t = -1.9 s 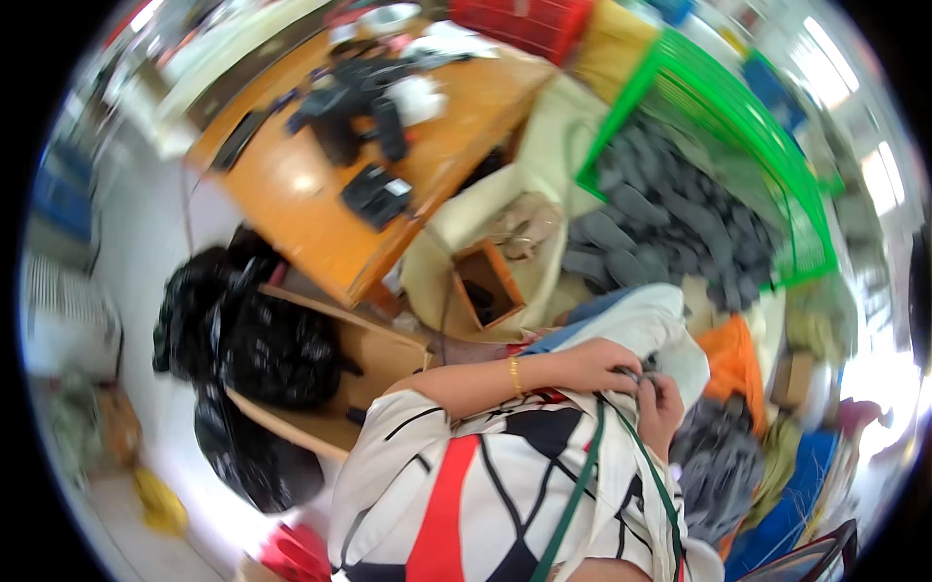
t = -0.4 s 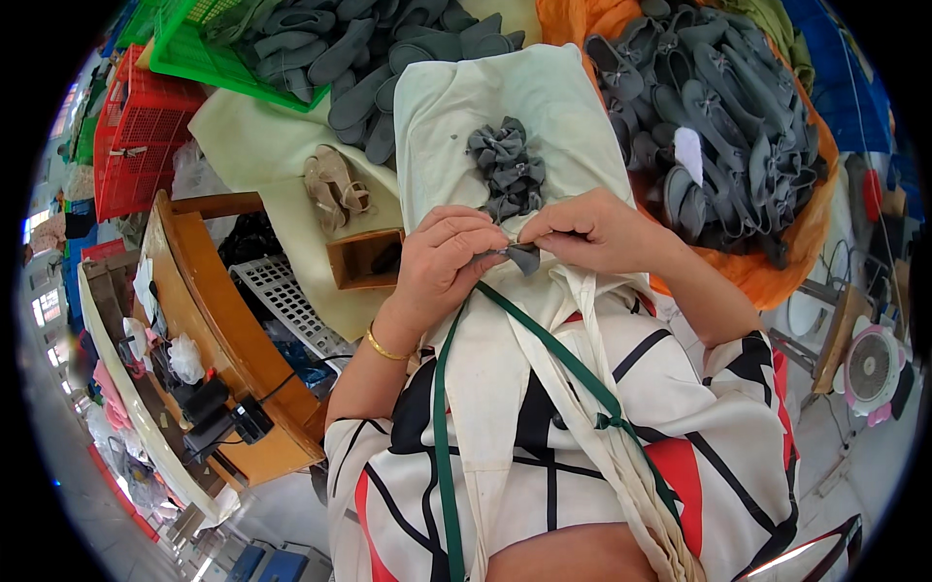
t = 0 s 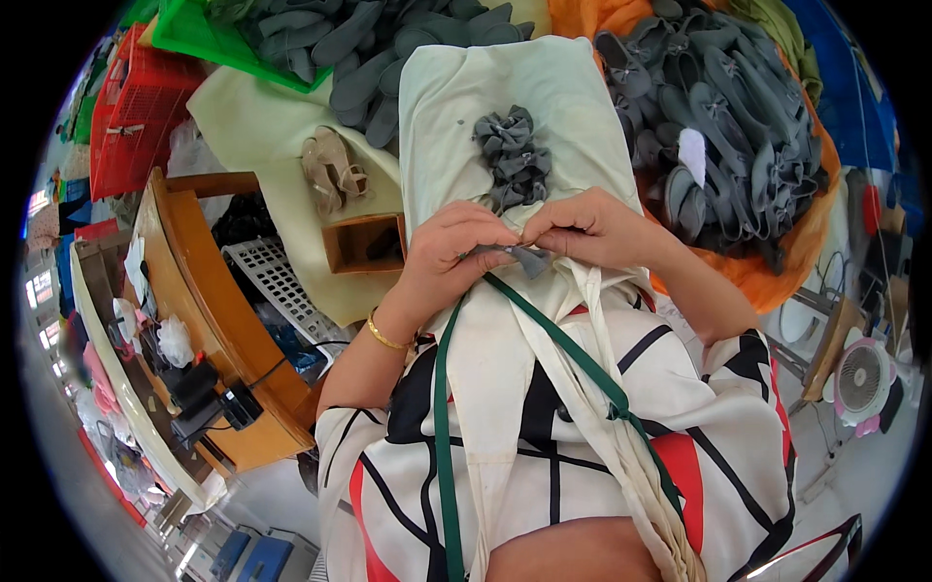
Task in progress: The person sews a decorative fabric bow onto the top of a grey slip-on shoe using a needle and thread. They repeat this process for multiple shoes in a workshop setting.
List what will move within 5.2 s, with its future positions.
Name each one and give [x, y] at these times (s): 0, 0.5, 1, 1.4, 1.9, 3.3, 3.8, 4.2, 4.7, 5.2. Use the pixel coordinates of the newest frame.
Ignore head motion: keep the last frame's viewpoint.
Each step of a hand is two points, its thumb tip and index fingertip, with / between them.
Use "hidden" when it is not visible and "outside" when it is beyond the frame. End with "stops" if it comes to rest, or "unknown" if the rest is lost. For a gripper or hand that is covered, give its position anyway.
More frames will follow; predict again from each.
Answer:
grey fabric bow: [524, 258] [529, 261] [529, 245] [524, 244] [507, 220] [577, 81] [571, 87] [572, 81] [566, 71] [483, 148]
grey slip-on shoe: hidden hidden hidden hidden [464, 22] [464, 22] [496, 68] outside [449, 108] [454, 115]
sewing needle with thread: [520, 242] [528, 246] [528, 237] [523, 226] [517, 210] [597, 73] [592, 83] [589, 80] [549, 101] [495, 135]
left hand: [510, 260]/[514, 239] [515, 263]/[518, 245] [520, 257]/[517, 234] [526, 254]/[523, 237] [519, 225]/[512, 211] [463, 74]/[470, 73] [488, 76]/[470, 78] [469, 9]/[467, 7] [464, 169]/[426, 137] [469, 139]/[472, 134]
right hand: [544, 243]/[529, 242] [538, 253]/[540, 255] [539, 239]/[530, 238] [528, 235]/[505, 212] [527, 260]/[521, 254] [597, 82]/[597, 83] [590, 92]/[595, 91] [588, 89]/[592, 89] [588, 75]/[586, 80] [508, 133]/[503, 135]

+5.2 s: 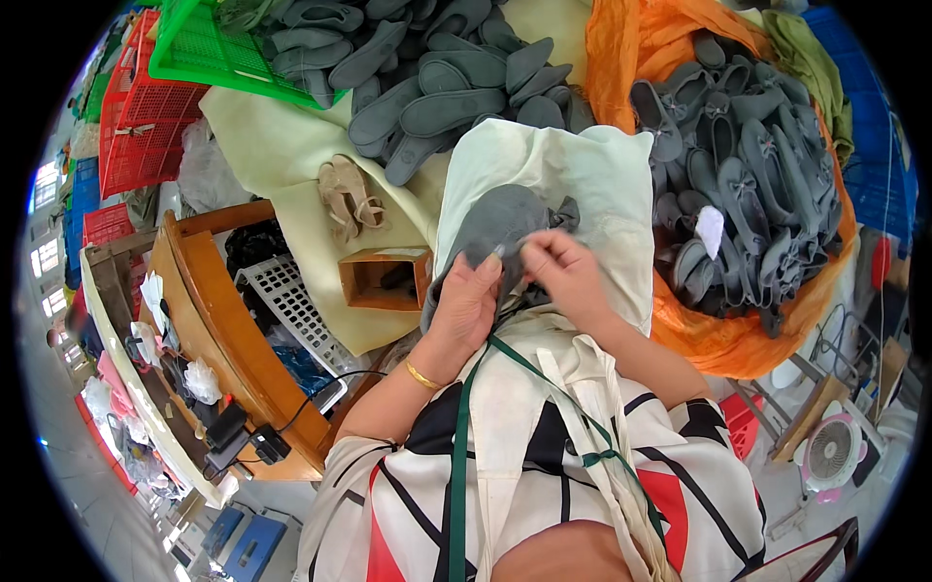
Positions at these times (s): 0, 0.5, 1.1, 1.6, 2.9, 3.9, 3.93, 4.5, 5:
grey fabric bow: [505, 262] [486, 264] [488, 267] [490, 273] [486, 267] [546, 240] [544, 240] [525, 251] [528, 251]
grey slip-on shoe: [481, 247] [479, 248] [478, 250] [479, 255] [472, 253] [557, 243] [556, 246] [550, 236] [549, 228]
sewing needle with thread: [518, 247] [520, 246] [509, 247] [509, 249] hidden [693, 255] [692, 254] [699, 252] [549, 265]
left hand: [493, 258]/[496, 241] [489, 236]/[491, 237] [490, 242]/[489, 238] [495, 248]/[497, 241] [499, 258]/[506, 243] [551, 261]/[544, 242] [558, 258]/[550, 241] [528, 268]/[520, 257] [516, 252]/[527, 255]
right hand: [531, 250]/[526, 246] [535, 255]/[530, 254] [527, 256]/[522, 251] [521, 258]/[521, 256] [512, 242]/[515, 234] [701, 256]/[696, 258] [702, 258]/[697, 259] [712, 258]/[708, 255] [564, 276]/[558, 273]

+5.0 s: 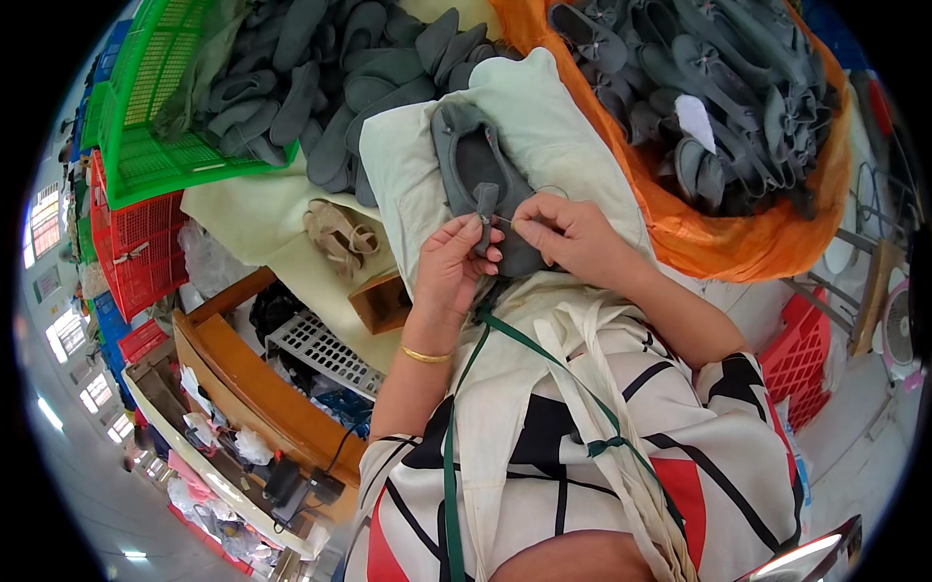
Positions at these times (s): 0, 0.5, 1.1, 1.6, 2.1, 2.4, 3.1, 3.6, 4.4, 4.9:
grey fabric bow: [485, 215] [486, 217] [500, 215] [513, 217] [515, 219] [515, 228] [524, 239] [515, 240] [518, 255] [518, 251]
sewing needle with thread: [505, 221] [497, 223] [506, 229] [519, 227] [512, 228] [507, 226] [585, 234] [584, 182] [509, 238] [496, 235]
left hand: [472, 222]/[486, 220] [471, 222]/[485, 221] [486, 227]/[490, 221] [505, 230]/[506, 222] [513, 232]/[512, 225] [514, 239]/[509, 230] [513, 250]/[509, 242] [504, 249]/[499, 239] [501, 268]/[502, 257] [503, 266]/[506, 252]
right hand: [526, 226]/[520, 226] [519, 230]/[509, 226] [523, 232]/[514, 233] [523, 229]/[519, 233] [515, 227]/[512, 205] [517, 223]/[519, 199] [603, 212]/[606, 227] [601, 181]/[592, 181] [537, 236]/[527, 232] [522, 233]/[515, 230]

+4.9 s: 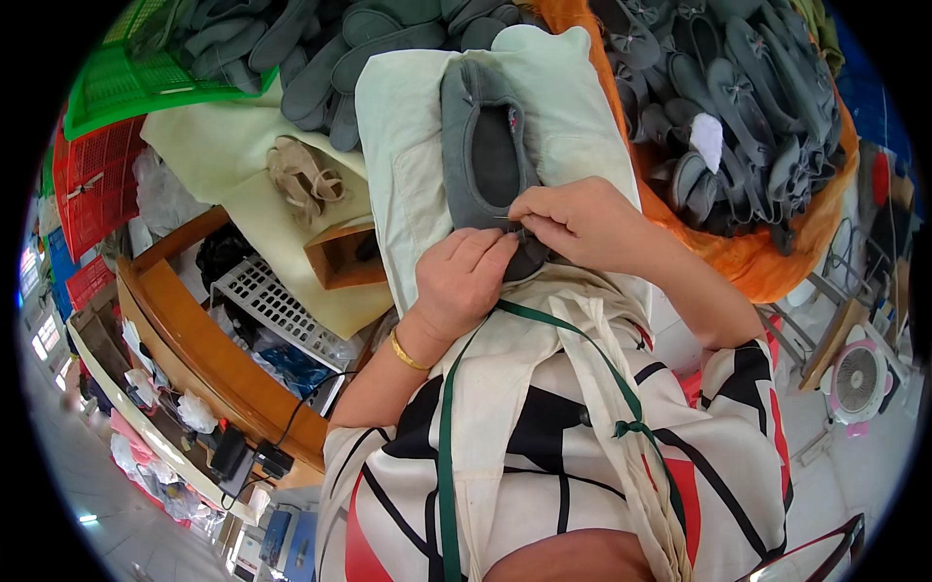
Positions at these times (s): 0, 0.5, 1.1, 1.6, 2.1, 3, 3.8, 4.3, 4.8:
grey fabric bow: [523, 240] [524, 237] [523, 241] hidden hidden [501, 255] [491, 250] stops
grey slip-on shoe: [489, 163] [491, 163] [489, 166] [484, 156] [464, 175] [479, 189] stops
sewing needle with thread: [504, 218] [521, 222] [515, 224] hidden hidden [524, 142] [501, 248] [498, 248] [490, 246]
left hand: [501, 252]/[511, 239] [501, 253]/[512, 240] [501, 251]/[508, 241] [513, 274]/[515, 257] [480, 271]/[487, 254] [485, 261]/[487, 250] [484, 260]/[476, 248] stops
right hand: [534, 223]/[525, 217] [545, 224]/[535, 218] [535, 223]/[527, 218] [512, 218]/[514, 204] [494, 215]/[502, 210] [523, 124]/[520, 143] [521, 258]/[520, 254] [521, 261]/[518, 255] [507, 262]/[515, 254]

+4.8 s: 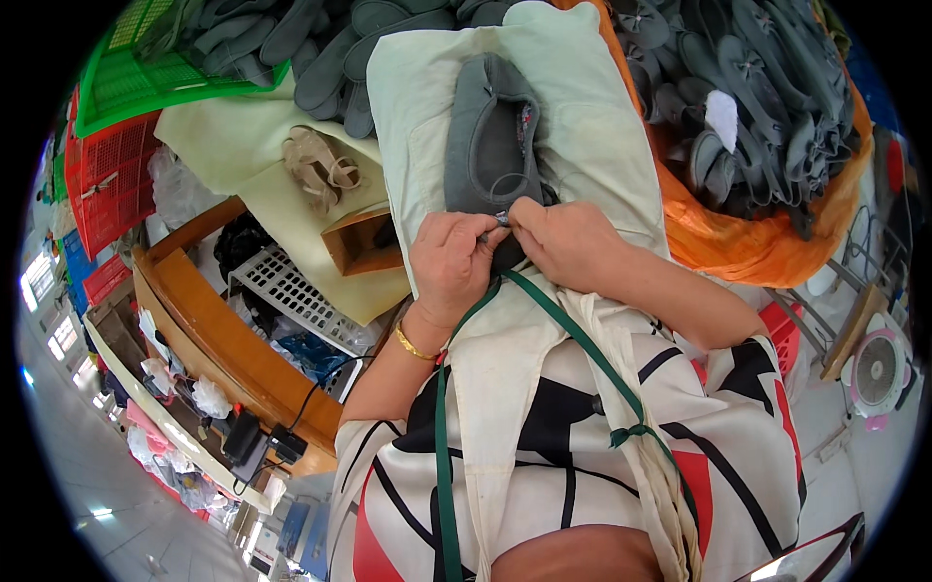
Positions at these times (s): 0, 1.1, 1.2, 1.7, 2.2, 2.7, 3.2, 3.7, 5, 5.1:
sewing needle with thread: [505, 218] [501, 218] [502, 217] [494, 213] [484, 187] [470, 154] [582, 89] [540, 42] [456, 108] [459, 112]
left hand: [501, 230]/[492, 223] [498, 233]/[487, 225] [497, 235]/[486, 225] [500, 236]/[495, 226] [498, 238]/[497, 228] [500, 241]/[498, 224] [494, 235]/[495, 220] [490, 232]/[495, 218] stops
right hand: [524, 234]/[532, 226] [516, 228]/[523, 219] [515, 227]/[524, 218] [500, 213]/[509, 206] [483, 202]/[492, 195] [472, 142]/[479, 165] [603, 91]/[584, 118] [577, 53]/[556, 68] [471, 92]/[474, 118] [468, 94]/[468, 120]

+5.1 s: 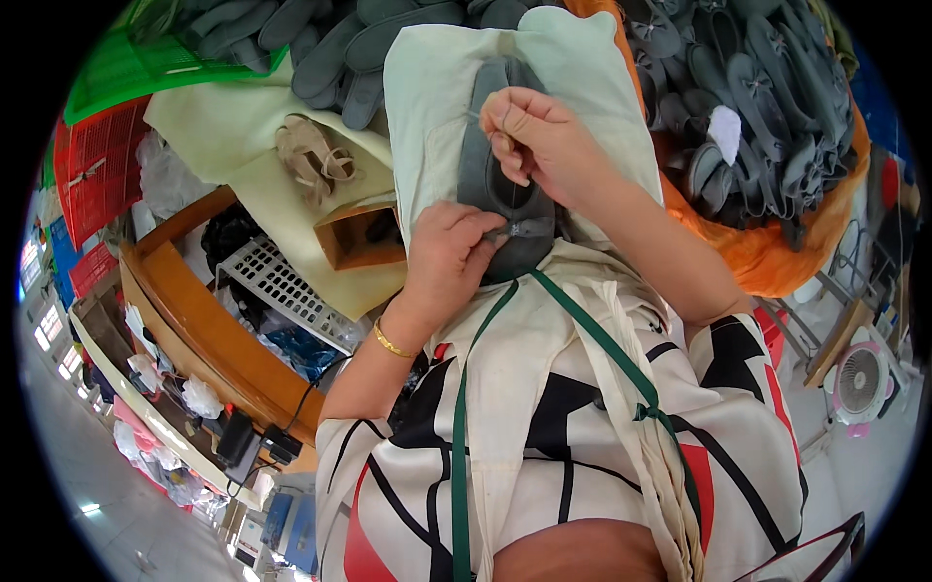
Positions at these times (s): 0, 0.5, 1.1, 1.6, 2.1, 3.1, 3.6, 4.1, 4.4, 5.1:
grey fabric bow: [517, 228] [501, 229] [416, 118] [400, 125] [437, 134] [451, 138] [448, 126] [452, 119] [462, 132] [481, 119]
grey slip-on shoe: [501, 175] [493, 153] [439, 177] [432, 177] [449, 176] [460, 174] [463, 181] [469, 185] [477, 190] [488, 186]
sewing needle with thread: [482, 119] [491, 225] [583, 165] [438, 87] hidden hidden [574, 120] [489, 101] [499, 180] [520, 148]
left hand: [494, 243]/[496, 224] [479, 246]/[454, 225] [390, 82]/[385, 64] [383, 133]/[375, 137] [431, 150]/[414, 142] [436, 150]/[420, 132] [426, 115]/[421, 121] [434, 104]/[428, 112] [423, 108]/[419, 110] [457, 156]/[439, 154]
right hand: [493, 102]/[490, 128] [494, 210]/[490, 215] [588, 164]/[589, 165] [448, 91]/[451, 82] [464, 144]/[459, 115] [476, 171]/[490, 151] [570, 148]/[587, 124] [514, 82]/[503, 81] [527, 166]/[531, 191] [552, 135]/[550, 163]

